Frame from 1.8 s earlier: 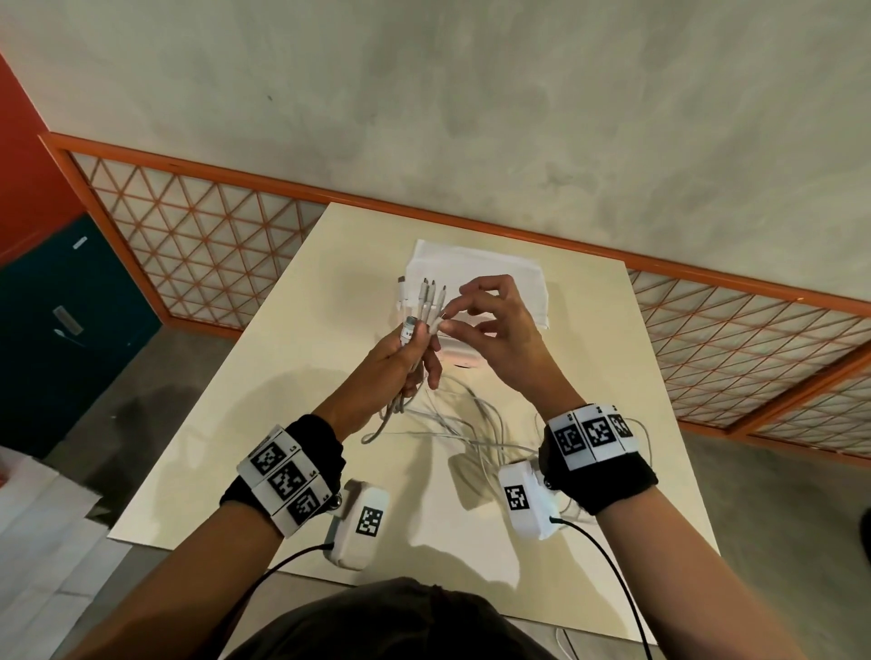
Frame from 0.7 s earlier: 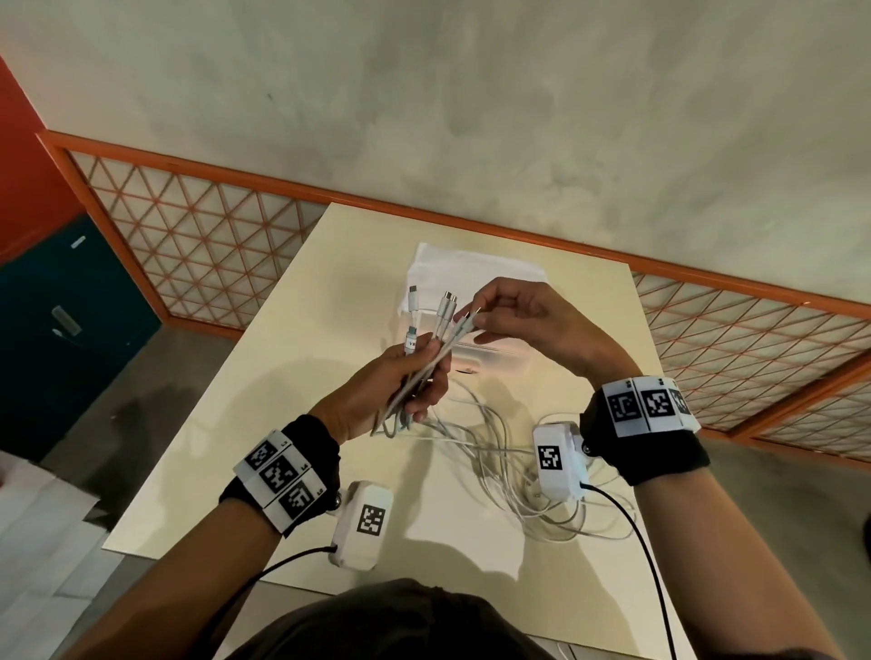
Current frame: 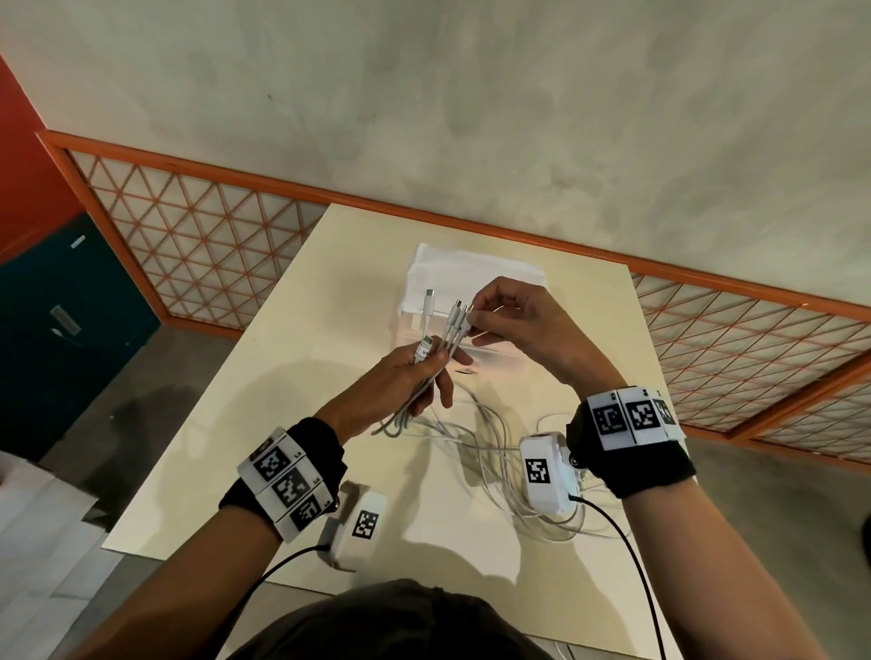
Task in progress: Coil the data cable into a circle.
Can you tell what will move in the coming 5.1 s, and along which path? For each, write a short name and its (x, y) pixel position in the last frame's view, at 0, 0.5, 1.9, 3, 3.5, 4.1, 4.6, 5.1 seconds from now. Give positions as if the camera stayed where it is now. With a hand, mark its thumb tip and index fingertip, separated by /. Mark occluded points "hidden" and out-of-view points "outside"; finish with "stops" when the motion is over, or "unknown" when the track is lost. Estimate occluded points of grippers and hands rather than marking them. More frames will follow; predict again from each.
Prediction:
bundle of white data cables: (456, 425) (461, 429) (463, 422) (448, 405) (453, 392) (452, 394) (452, 387) (476, 372)
left hand: (446, 347)/(468, 364) (461, 364)/(465, 383) (450, 336)/(453, 367) (445, 300)/(450, 328) (398, 320)/(398, 372) (431, 299)/(412, 347) (419, 281)/(409, 328) (406, 286)/(391, 334)
right hand: (470, 317)/(472, 316) (462, 321)/(471, 312) (466, 352)/(470, 355) (418, 404)/(420, 359) (443, 321)/(470, 365) (447, 317)/(461, 370) (455, 331)/(484, 383) (453, 381)/(485, 396)

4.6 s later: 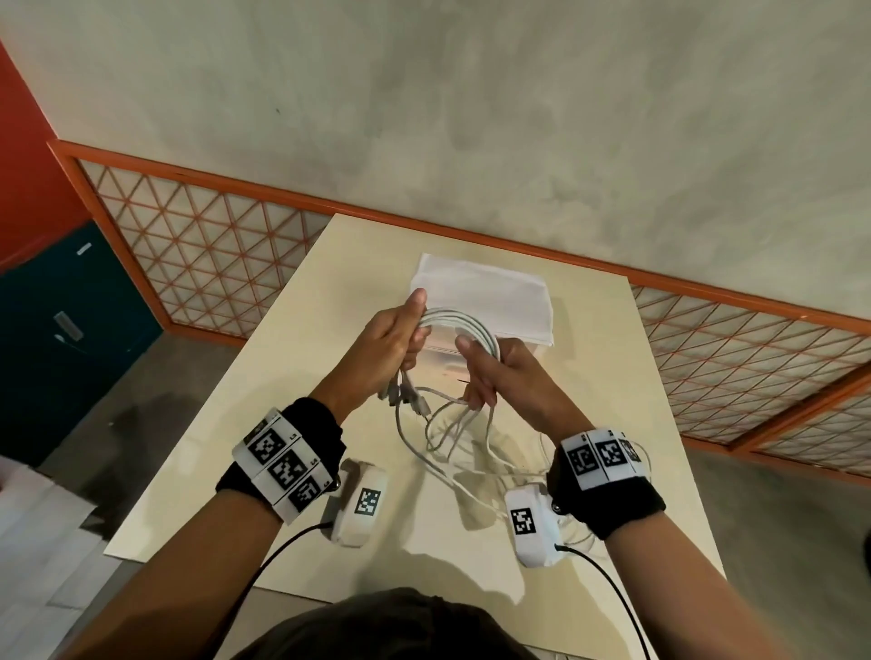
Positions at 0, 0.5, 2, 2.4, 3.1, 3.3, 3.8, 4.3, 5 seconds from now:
bundle of white data cables: (456, 395) (480, 380) (482, 353) (456, 403) (478, 388) (461, 394) (456, 393) (480, 396) (463, 322)
left hand: (424, 290)/(414, 336) (411, 296)/(397, 342) (426, 364)/(417, 383) (381, 343)/(344, 370) (461, 307)/(412, 346) (419, 284)/(394, 323) (386, 303)/(406, 311) (485, 373)/(492, 415) (355, 249)/(376, 274)
right hand: (459, 339)/(487, 392) (456, 389)/(487, 405) (530, 342)/(547, 374) (544, 440)/(557, 440) (471, 447)/(452, 459) (475, 460)/(471, 476) (494, 422)/(525, 449) (486, 417)/(486, 432) (556, 400)/(590, 395)

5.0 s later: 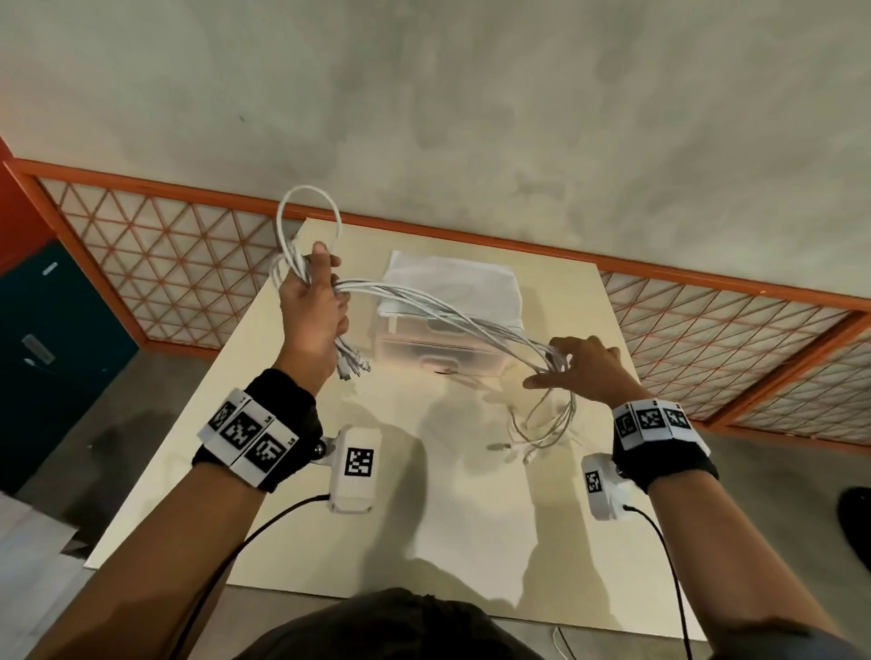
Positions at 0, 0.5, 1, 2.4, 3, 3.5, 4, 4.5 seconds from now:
bundle of white data cables: (429, 310) (431, 325) (423, 320) (445, 385) (420, 372) (427, 336) (420, 307) (433, 317)
left hand: (317, 244)/(339, 268) (304, 238)/(327, 262) (297, 220)/(320, 246) (439, 339)/(430, 318) (378, 294)/(366, 293) (390, 248)/(370, 248) (346, 210)/(360, 234) (336, 214)/(348, 238)
right hand: (525, 381)/(557, 374) (534, 378)/(545, 390) (522, 378)/(527, 409) (539, 321)/(542, 318) (589, 354)/(573, 327) (495, 321)/(496, 299) (478, 400)/(502, 406) (513, 422)/(524, 441)

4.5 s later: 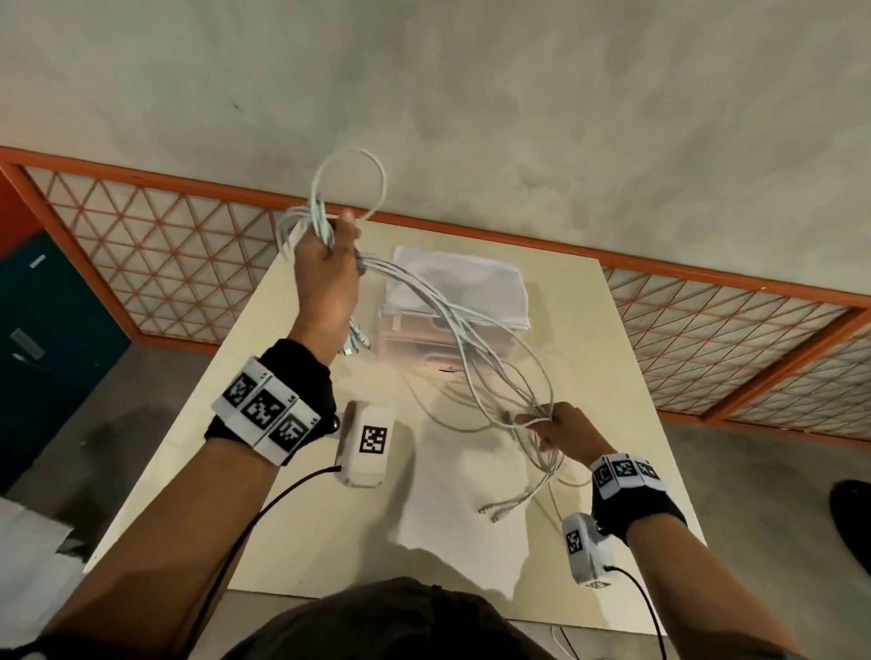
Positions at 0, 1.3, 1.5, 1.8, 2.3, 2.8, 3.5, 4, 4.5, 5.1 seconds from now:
bundle of white data cables: (442, 316) (447, 395) (464, 407) (459, 395) (490, 359) (471, 376) (441, 371) (442, 388) (433, 361) (404, 340)
left hand: (343, 209)/(356, 235) (424, 280)/(411, 321) (421, 282)/(412, 316) (416, 254)/(410, 288) (426, 291)/(430, 325) (456, 300)/(471, 314) (466, 316)/(461, 342) (487, 354)/(475, 374) (447, 288)/(452, 314) (386, 256)/(401, 285)
right hand: (521, 423)/(531, 441) (451, 328)/(452, 352) (481, 289)/(463, 344) (473, 312)/(467, 351) (522, 245)/(520, 285) (479, 283)/(440, 306) (466, 277)/(452, 269) (478, 310)/(454, 297) (417, 379)/(425, 340) (406, 352)/(400, 383)

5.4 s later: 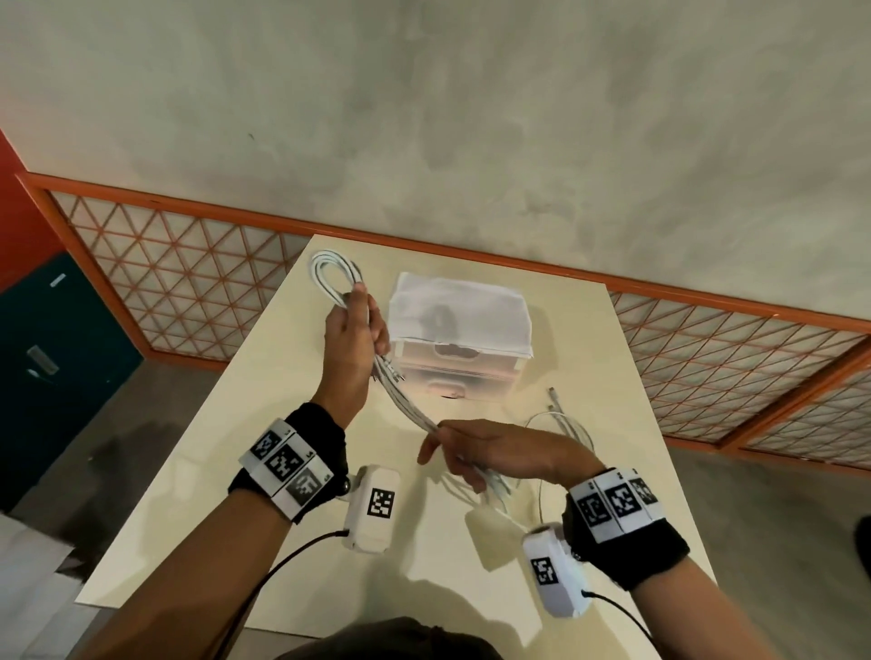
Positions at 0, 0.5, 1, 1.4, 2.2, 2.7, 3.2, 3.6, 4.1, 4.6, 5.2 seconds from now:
bundle of white data cables: (392, 384) (438, 358) (451, 372) (441, 367) (479, 405) (464, 366) (456, 372) (449, 377) (421, 356) (407, 342) (381, 335)
left hand: (357, 283)/(374, 315) (449, 304)/(446, 338) (470, 325)/(469, 379) (458, 340)/(449, 375) (496, 356)/(482, 424) (460, 353)/(446, 386) (474, 355)/(476, 374) (480, 375)/(476, 383) (454, 340)/(447, 350) (440, 326)/(435, 336) (390, 295)/(407, 327)
right hand: (433, 427)/(421, 458) (469, 361)/(474, 351) (452, 373)/(472, 330) (483, 339)/(499, 389) (485, 331)/(497, 313) (529, 313)/(517, 361) (495, 314)/(466, 343) (481, 317)/(447, 337) (448, 389)/(450, 408) (421, 397)/(413, 358) (419, 389)/(403, 347)

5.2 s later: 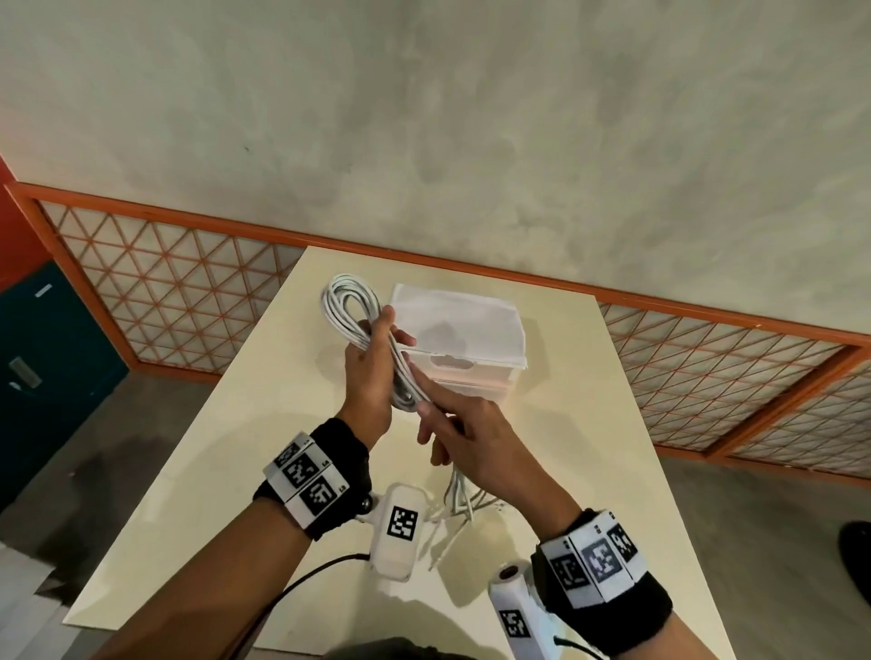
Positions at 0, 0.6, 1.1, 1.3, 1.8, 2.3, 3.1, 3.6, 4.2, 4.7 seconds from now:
bundle of white data cables: (381, 347) (367, 358) (406, 352) (436, 356) (454, 387) (439, 389) (465, 413) (478, 421) (460, 392) (472, 380)
left hand: (389, 307)/(406, 339) (359, 308)/(362, 335) (424, 315)/(414, 341) (464, 333)/(457, 357) (490, 369)/(483, 412) (476, 387)/(455, 403) (462, 350)/(476, 433) (512, 416)/(469, 443) (478, 367)/(463, 409) (488, 354)/(485, 403)
right hand: (420, 400)/(403, 359) (436, 453)/(398, 399) (465, 402)/(455, 388) (460, 399)/(474, 367) (454, 418)/(491, 351) (494, 379)/(521, 418) (487, 342)/(503, 324) (476, 351)/(495, 339) (509, 347)/(512, 348) (521, 329)/(522, 336)

